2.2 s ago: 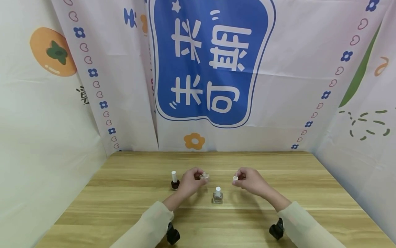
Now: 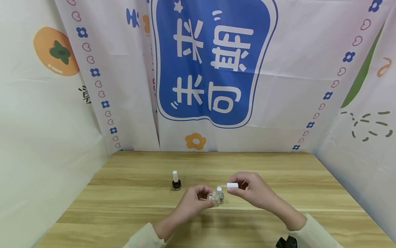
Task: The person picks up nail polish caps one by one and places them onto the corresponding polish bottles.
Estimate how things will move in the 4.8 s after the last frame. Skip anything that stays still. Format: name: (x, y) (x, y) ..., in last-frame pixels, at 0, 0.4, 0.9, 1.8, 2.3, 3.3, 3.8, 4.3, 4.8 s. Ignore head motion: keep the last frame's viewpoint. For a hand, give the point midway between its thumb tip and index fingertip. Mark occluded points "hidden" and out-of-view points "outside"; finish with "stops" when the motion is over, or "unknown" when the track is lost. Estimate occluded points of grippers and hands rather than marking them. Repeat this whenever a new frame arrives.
white nail polish brush cap: (232, 185) (231, 189) (230, 191) (225, 191) (223, 188) (222, 191) stops
right hand: (221, 188) (220, 191) (220, 194) (215, 195) (214, 193) (214, 196) stops

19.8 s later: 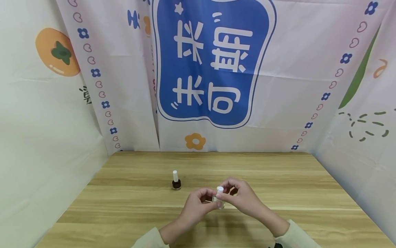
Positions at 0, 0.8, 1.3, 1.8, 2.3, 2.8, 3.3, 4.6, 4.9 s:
clear glass nail polish bottle: (218, 202) (220, 201) (224, 200) (226, 202) (224, 205) (223, 209) (223, 211) (221, 215) (220, 215)
white nail polish brush cap: (220, 191) (222, 189) (226, 188) (228, 191) (226, 196) (225, 199) (224, 202) (223, 206) (222, 206)
left hand: (215, 200) (216, 198) (219, 197) (221, 199) (218, 203) (217, 207) (217, 209) (215, 214) (214, 214)
right hand: (212, 192) (214, 191) (218, 190) (221, 193) (219, 197) (218, 200) (217, 203) (215, 208) (215, 209)

